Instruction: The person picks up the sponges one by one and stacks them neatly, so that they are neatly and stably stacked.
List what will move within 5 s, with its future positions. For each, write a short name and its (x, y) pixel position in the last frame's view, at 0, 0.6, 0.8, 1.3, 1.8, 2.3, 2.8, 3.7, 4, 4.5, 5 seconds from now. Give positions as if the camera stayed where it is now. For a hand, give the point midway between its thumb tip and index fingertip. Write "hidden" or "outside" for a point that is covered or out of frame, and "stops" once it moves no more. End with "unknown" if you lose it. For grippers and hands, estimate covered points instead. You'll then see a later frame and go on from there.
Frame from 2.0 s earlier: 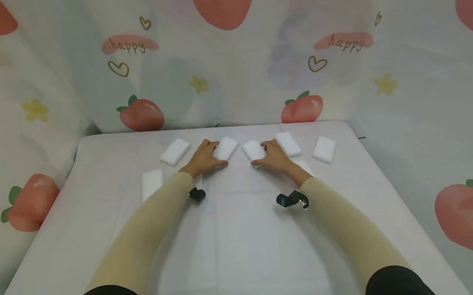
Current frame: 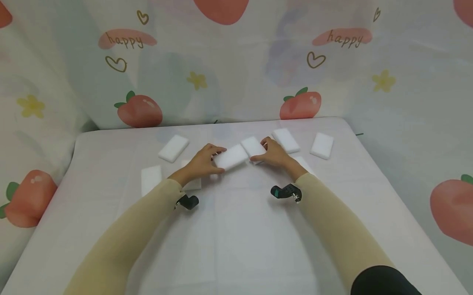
white rectangular sponge: (231, 158) (239, 171) (240, 173) stops
left hand: (234, 160) (241, 171) (243, 174) stops

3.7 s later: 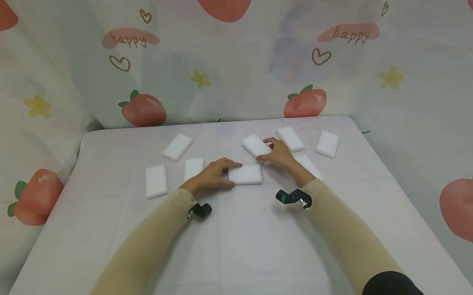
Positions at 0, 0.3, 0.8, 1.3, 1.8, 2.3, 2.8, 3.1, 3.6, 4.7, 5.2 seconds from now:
white rectangular sponge: (256, 147) (257, 147) (257, 149) (260, 151) (259, 154) (259, 157) (258, 159) (257, 161) (253, 164) (249, 170) (248, 171)
right hand: (269, 149) (270, 150) (271, 152) (274, 154) (274, 157) (274, 159) (274, 161) (272, 162) (270, 165) (266, 170) (264, 171)

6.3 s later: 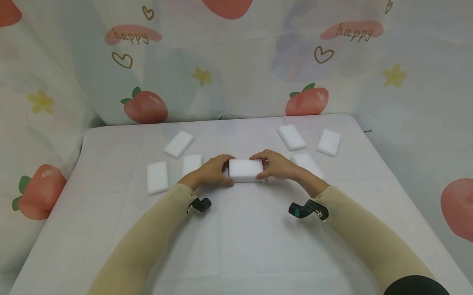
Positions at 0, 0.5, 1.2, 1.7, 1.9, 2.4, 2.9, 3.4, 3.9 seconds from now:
right hand: (261, 168) (262, 168) (263, 168) (274, 166) (286, 161) (317, 163) (322, 171) stops

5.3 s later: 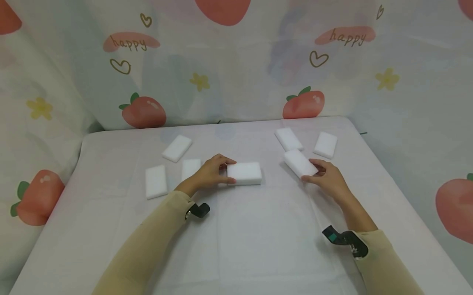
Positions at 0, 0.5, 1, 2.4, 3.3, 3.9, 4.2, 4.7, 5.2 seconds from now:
white rectangular sponge: (300, 164) (296, 160) (289, 157) (269, 156) (259, 158) (255, 160) (254, 162) (251, 164) (250, 166)
right hand: (313, 169) (309, 164) (304, 162) (288, 160) (279, 161) (274, 162) (273, 164) (270, 165) (269, 166)

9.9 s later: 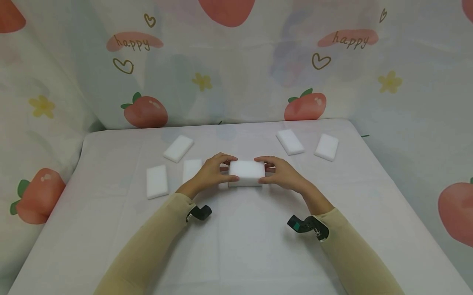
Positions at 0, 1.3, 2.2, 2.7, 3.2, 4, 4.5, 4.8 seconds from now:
right hand: (265, 170) (275, 166) (334, 145) (348, 151) (344, 155) (342, 154) (340, 152) (336, 151)

